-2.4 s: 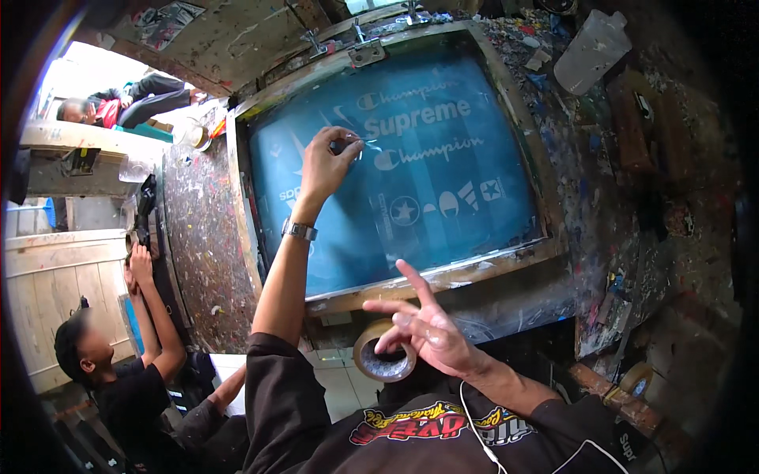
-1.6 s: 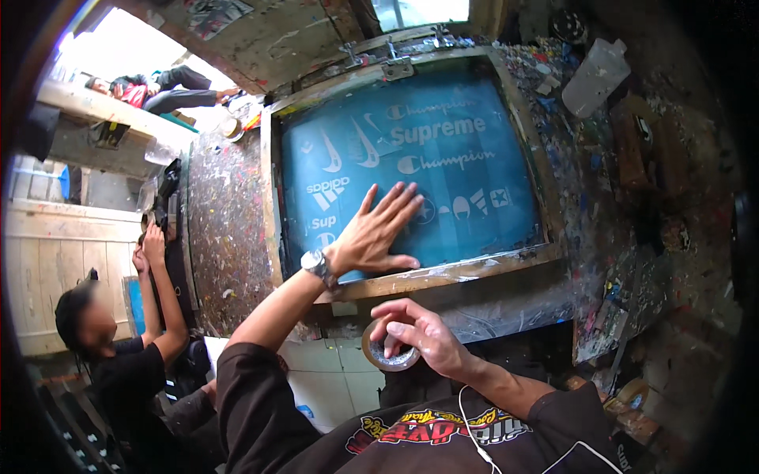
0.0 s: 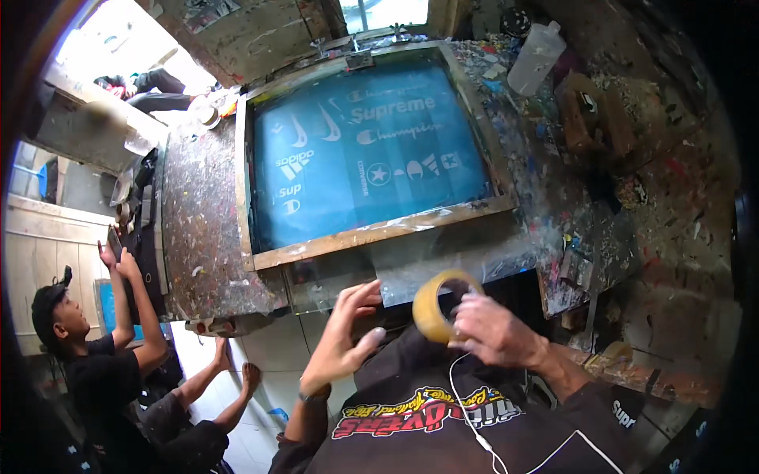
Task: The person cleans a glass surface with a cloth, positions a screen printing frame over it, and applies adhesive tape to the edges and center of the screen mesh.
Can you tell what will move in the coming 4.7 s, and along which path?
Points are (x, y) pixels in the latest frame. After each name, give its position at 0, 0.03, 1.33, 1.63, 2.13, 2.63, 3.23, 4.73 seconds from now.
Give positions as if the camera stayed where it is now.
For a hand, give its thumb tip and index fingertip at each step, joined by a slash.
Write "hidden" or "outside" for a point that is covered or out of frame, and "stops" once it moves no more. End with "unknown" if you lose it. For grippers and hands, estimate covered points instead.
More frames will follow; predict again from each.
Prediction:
roll of clear yellowish tape: (448, 307) (441, 314) (478, 340) (556, 335) (352, 281) stops
strip of clear tape: hidden hidden (312, 411) outside (220, 429) (410, 204) (394, 222) (386, 226)
left hand: (381, 328)/(379, 286) (387, 328)/(389, 287) (189, 413)/(181, 404) outside (164, 405)/(171, 401) (297, 226)/(290, 234) (336, 227)/(327, 236) (348, 241)/(348, 222)
right hand: (456, 347)/(460, 330) (452, 352)/(456, 334) (474, 382)/(456, 338) (521, 416)/(528, 434) (350, 318)/(327, 303) (486, 202)/(488, 187) (451, 194)/(461, 195) (419, 245)/(430, 227)

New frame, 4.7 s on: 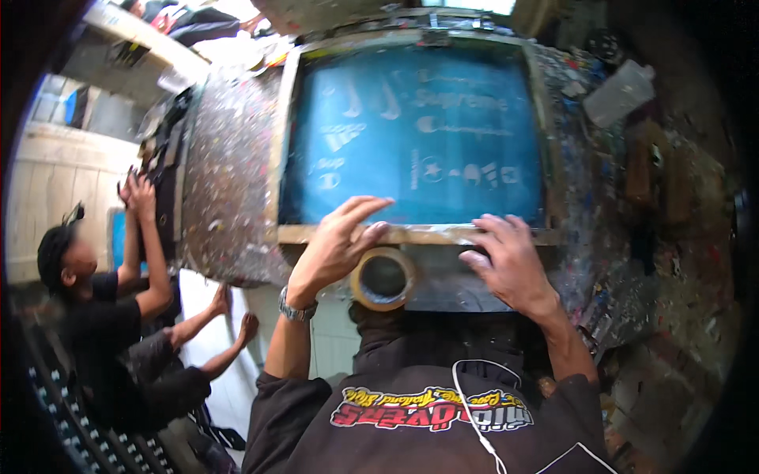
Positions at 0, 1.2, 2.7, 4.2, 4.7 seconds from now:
roll of clear yellowish tape: (383, 278) (595, 440) (393, 282) stops
strip of clear tape: hidden outside (429, 152) (442, 145) hidden
left hand: (385, 236)/(389, 214) outside (359, 160)/(352, 150) (422, 154)/(421, 131) (380, 242)/(363, 197)
right hand: (459, 260)/(474, 242) outside (502, 173)/(520, 139) (459, 147)/(477, 130) (452, 237)/(454, 208)

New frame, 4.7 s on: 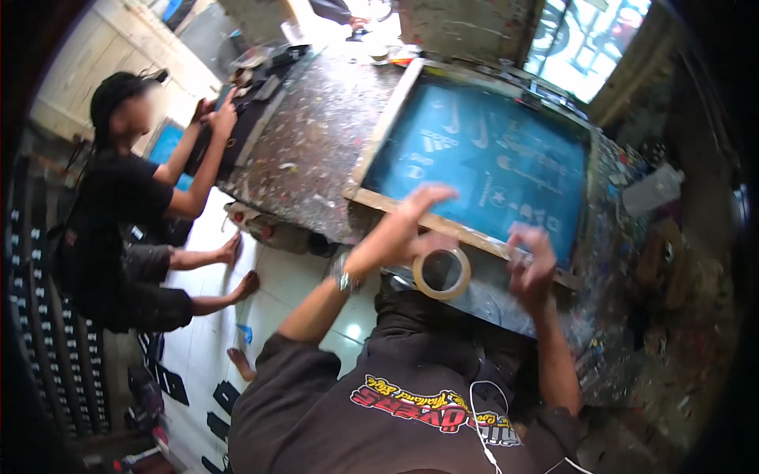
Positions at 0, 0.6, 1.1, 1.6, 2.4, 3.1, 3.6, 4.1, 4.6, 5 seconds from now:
roll of clear yellowish tape: (441, 271) (503, 347) (631, 380) (459, 271) (444, 272) (444, 272) (444, 272) (444, 272) (441, 273) (451, 323)
strip of clear tape: hidden (398, 303) (380, 442) (315, 383) (514, 158) (512, 168) (510, 173) (505, 171) hidden hidden
left hand: (451, 233)/(454, 191) (319, 279)/(321, 270) (193, 392)/(187, 386) (192, 329)/(200, 321) (478, 151)/(474, 129) (492, 171)/(498, 158) (494, 170)/(495, 149) (494, 167)/(490, 138) (427, 318)/(412, 258) (410, 300)/(416, 295)
right hand: (506, 251)/(517, 228) (505, 364)/(506, 325) (566, 423)/(585, 417) (447, 325)/(460, 284) (546, 180)/(563, 168) (520, 181)/(527, 174) (526, 176)/(544, 172) (520, 172)/(540, 165) (438, 313)/(449, 290) (450, 349)/(457, 327)

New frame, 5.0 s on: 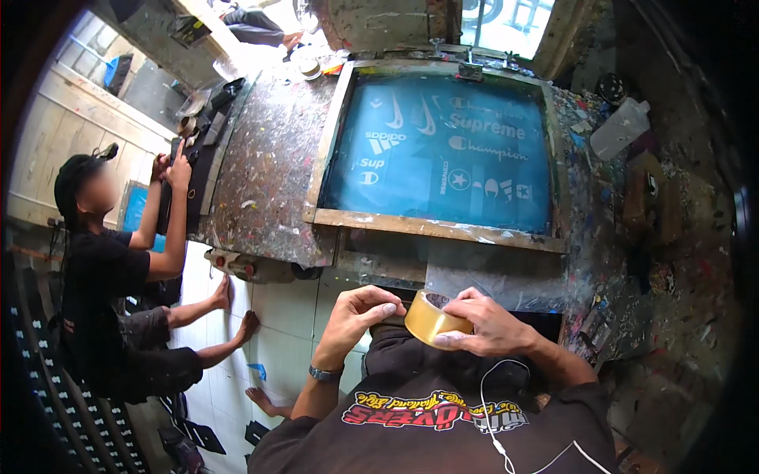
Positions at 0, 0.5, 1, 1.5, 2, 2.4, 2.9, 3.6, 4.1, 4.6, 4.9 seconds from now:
roll of clear yellowish tape: (436, 320) (543, 331) (620, 337) (649, 332) (640, 333) stops
strip of clear tape: hidden (380, 352) (430, 456) (402, 322) (504, 326) (470, 128) (470, 127) (470, 132) (470, 128) (477, 129) (471, 134)
left hand: (391, 306)/(395, 301) (233, 331)/(227, 330) (199, 396)/(195, 389) (410, 268)/(400, 217) (404, 194)/(389, 194) (431, 118)/(425, 106) (437, 129)/(434, 113) (466, 132)/(451, 114) (458, 124)/(454, 106) (454, 128)/(458, 120) (444, 126)/(449, 116)
right hand: (440, 346)/(444, 322) (542, 387)/(565, 351) (575, 341)/(600, 310) (638, 319)/(642, 326) (616, 321)/(627, 281) (512, 131)/(527, 118) (506, 141)/(515, 120) (488, 125)/(485, 115) (485, 123)/(488, 123) (498, 126)/(499, 120) (498, 141)/(497, 141)

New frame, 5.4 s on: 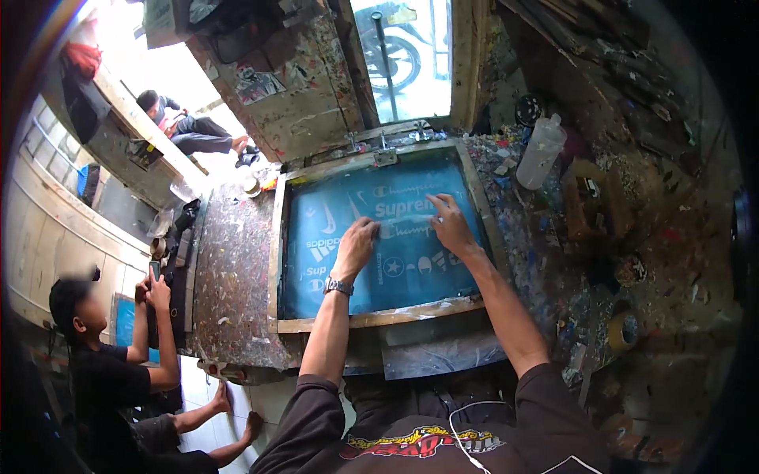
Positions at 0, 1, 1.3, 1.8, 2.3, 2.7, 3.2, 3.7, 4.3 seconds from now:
wooden printing frame with blue mesh: (379, 237) (379, 237) (379, 237) (379, 237) (379, 237) (379, 237) (386, 242) (392, 151) (360, 84)
left hand: (371, 232)/(377, 225) (384, 227)/(374, 209) (381, 231)/(379, 222) (363, 219)/(352, 206) (364, 221)/(356, 208) (361, 225)/(354, 211) (347, 328)/(333, 295) (254, 178)/(238, 172) (224, 60)/(218, 53)
right hand: (428, 215)/(426, 211) (433, 212)/(439, 196) (417, 228)/(418, 221) (517, 226)/(520, 219) (573, 255)/(587, 246) (548, 355)/(583, 346) (578, 306)/(597, 297) (526, 168)/(556, 150) (513, 175)/(533, 167)

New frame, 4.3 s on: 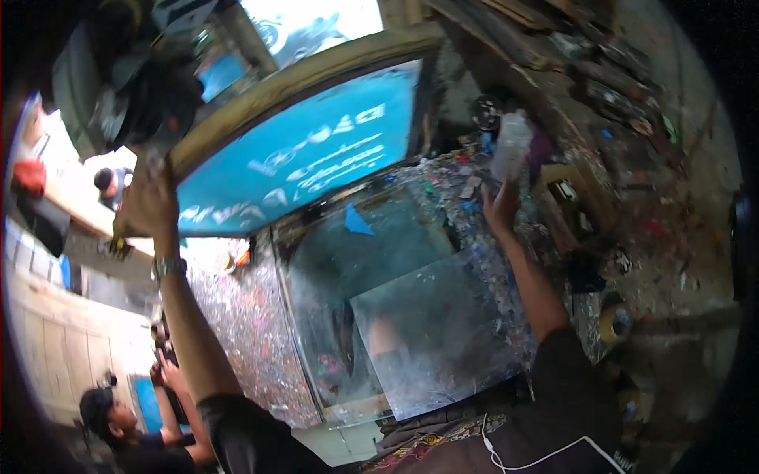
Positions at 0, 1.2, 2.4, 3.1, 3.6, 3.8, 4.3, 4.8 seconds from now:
wooden printing frame with blue mesh: (296, 148) (280, 154) (258, 170) (260, 156) (277, 138) (281, 141) (292, 150) (353, 277)
left hand: (152, 169)/(145, 160) (147, 155)/(147, 153) (158, 146)/(160, 150) (140, 156)/(135, 160) (143, 143)/(134, 148) (149, 143)/(139, 144) (143, 153)/(136, 154) (323, 371)/(288, 360)
right hand: (478, 188)/(497, 174) (481, 184)/(484, 169) (312, 366)/(314, 367) (461, 342)/(458, 333) (550, 338)/(563, 325) (553, 331)/(563, 324) (559, 302)/(573, 300) (508, 239)/(515, 228)

